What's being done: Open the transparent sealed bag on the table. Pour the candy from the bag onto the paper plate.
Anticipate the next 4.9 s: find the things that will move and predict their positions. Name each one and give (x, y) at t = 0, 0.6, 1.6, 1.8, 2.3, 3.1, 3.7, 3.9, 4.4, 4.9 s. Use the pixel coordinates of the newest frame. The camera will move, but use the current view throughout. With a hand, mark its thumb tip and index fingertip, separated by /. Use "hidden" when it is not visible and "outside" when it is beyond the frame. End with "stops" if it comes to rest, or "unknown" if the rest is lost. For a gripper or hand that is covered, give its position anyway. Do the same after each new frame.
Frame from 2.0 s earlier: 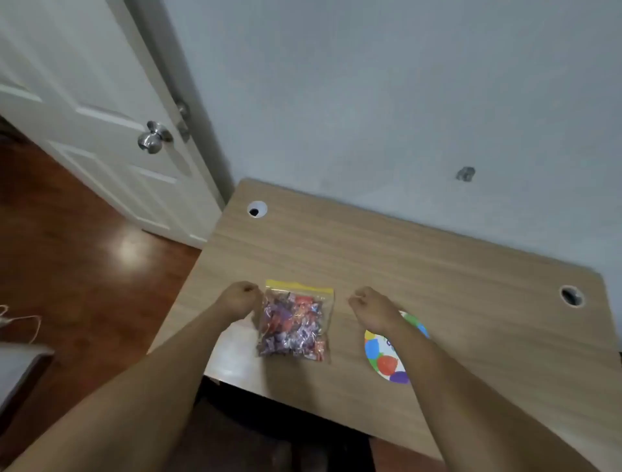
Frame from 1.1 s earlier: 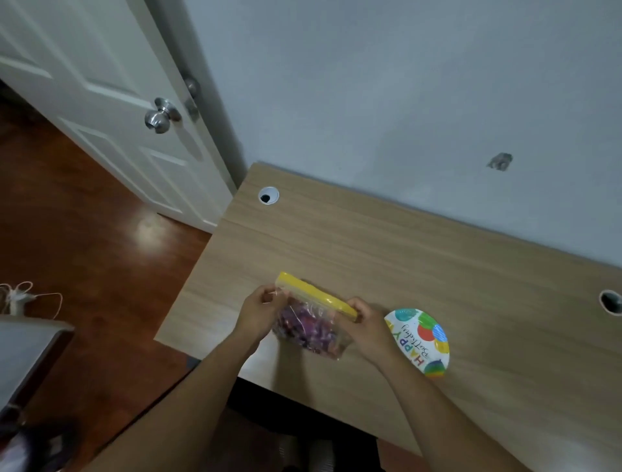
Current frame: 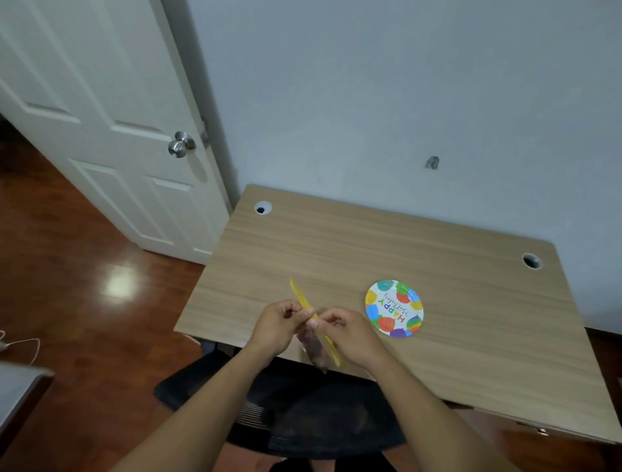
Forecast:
clear zip bag with yellow seal: (314, 333) (317, 324) (330, 315) (336, 309) (334, 301) (421, 295) (414, 318) (412, 323) (402, 331) (400, 329)
pile of wrapped candies: (314, 347) (316, 342) (331, 329) (338, 330) (342, 321) (433, 320) (429, 331) (427, 331) (415, 336) (413, 328)
left hand: (312, 314)/(309, 323) (306, 305)/(312, 307) (291, 295)/(298, 299) (303, 294)/(311, 301) (293, 281)/(302, 301) (387, 294)/(399, 301) (400, 311)/(394, 303) (406, 309)/(386, 295) (389, 314)/(380, 304) (390, 315)/(384, 309)
right hand: (313, 321)/(317, 327) (323, 306)/(322, 319) (368, 279)/(370, 289) (354, 279)/(355, 270) (349, 296)/(356, 295) (462, 281)/(471, 252) (433, 313)/(430, 320) (427, 322)/(425, 325) (416, 328)/(413, 325) (414, 329)/(412, 331)

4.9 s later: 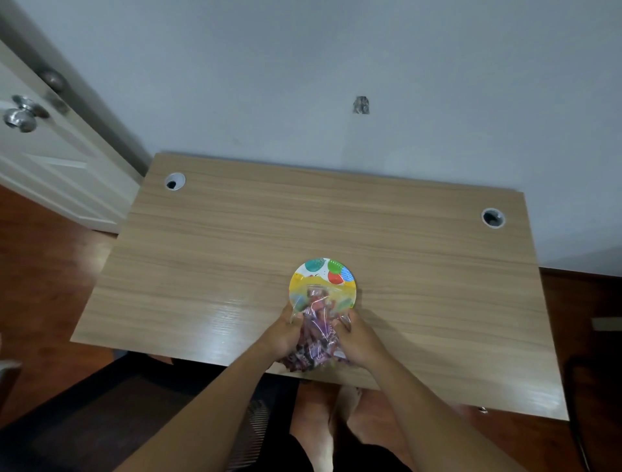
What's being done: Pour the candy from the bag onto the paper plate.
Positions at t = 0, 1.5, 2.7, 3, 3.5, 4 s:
clear zip bag with yellow seal: (320, 322) (323, 336) (324, 335) (323, 334) (325, 313) (287, 259)
pile of wrapped candies: (317, 332) (322, 281) (323, 287) stops
left hand: (303, 310)/(304, 299) (315, 325)/(304, 320) (314, 329)/(310, 316) (316, 329)/(313, 317) (303, 304)/(306, 300) (227, 239)/(238, 243)
right hand: (334, 321)/(335, 321) (339, 319)/(350, 333) (332, 327)/(343, 331) (335, 329)/(354, 332) (341, 303)/(340, 302) (318, 248)/(312, 255)

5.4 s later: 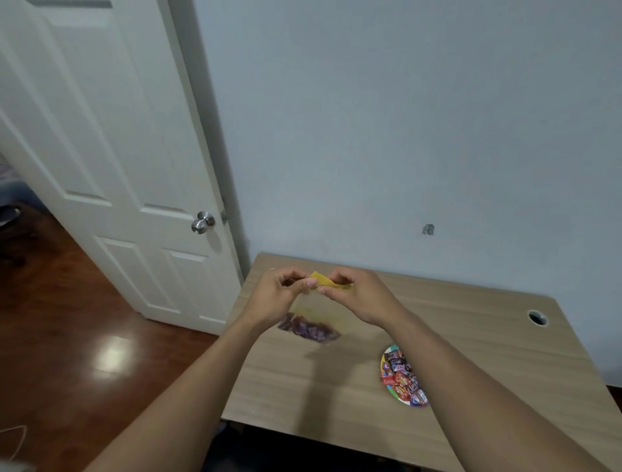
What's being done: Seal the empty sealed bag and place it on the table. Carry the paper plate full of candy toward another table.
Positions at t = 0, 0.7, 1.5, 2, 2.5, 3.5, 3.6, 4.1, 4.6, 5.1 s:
clear zip bag with yellow seal: (313, 309) (313, 309) (302, 294) (297, 294) (297, 297) (321, 371) (319, 368) (320, 352) stops
left hand: (313, 283)/(312, 285) (303, 277)/(302, 285) (275, 256)/(275, 265) (261, 256)/(261, 264) (260, 264)/(261, 270) (282, 345)/(280, 346) (282, 345)/(281, 345) (307, 337)/(312, 336) (368, 380)/(371, 367) (399, 368)/(386, 371)
right hand: (320, 289)/(331, 291) (310, 281)/(318, 286) (322, 287)/(330, 293) (328, 297)/(336, 303) (334, 305)/(343, 310) (354, 358)/(358, 360) (353, 358)/(357, 359) (393, 353)/(390, 350) (444, 411)/(448, 414) (428, 380)/(442, 386)

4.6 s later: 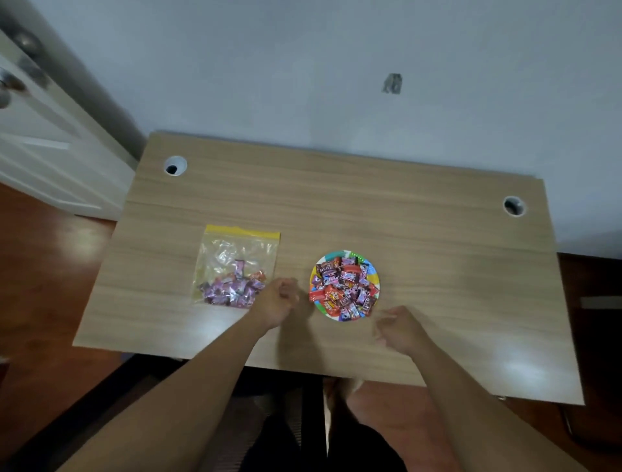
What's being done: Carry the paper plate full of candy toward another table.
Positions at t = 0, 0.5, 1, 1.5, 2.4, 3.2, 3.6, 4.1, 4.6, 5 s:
colorful birthday paper plate: (344, 285) (348, 283) (350, 282) (376, 290) (502, 419) outside outside outside outside outside
pile of wrapped candies: (344, 287) (350, 284) (352, 283) (379, 292) (512, 433) outside outside outside outside outside
left hand: (289, 302)/(296, 286) (329, 285)/(316, 287) (318, 285)/(318, 286) (340, 292)/(339, 294) (453, 384)/(456, 382) outside outside outside outside outside
right hand: (375, 326)/(382, 324) (363, 295)/(379, 300) (381, 291)/(380, 289) (409, 300)/(409, 300) (538, 466)/(539, 466) outside outside outside outside outside

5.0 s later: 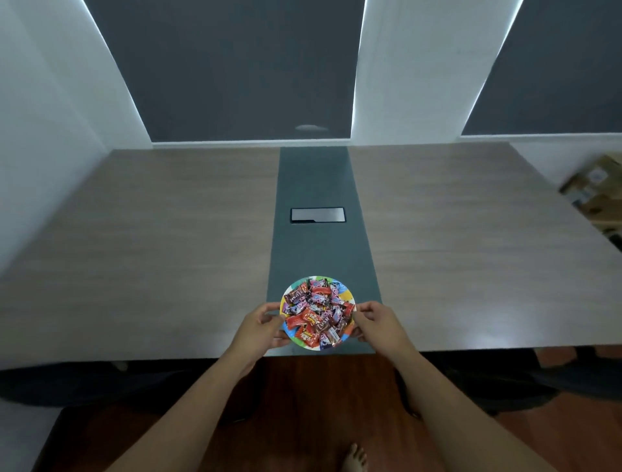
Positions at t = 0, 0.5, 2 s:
colorful birthday paper plate: (318, 312) (325, 258) (318, 210)
pile of wrapped candies: (318, 313) (325, 258) (318, 210)
left hand: (285, 314)/(287, 308) (299, 258)/(299, 255) (300, 211)/(299, 211)
right hand: (354, 312)/(354, 316) (356, 261)/(356, 263) (337, 212)/(335, 212)

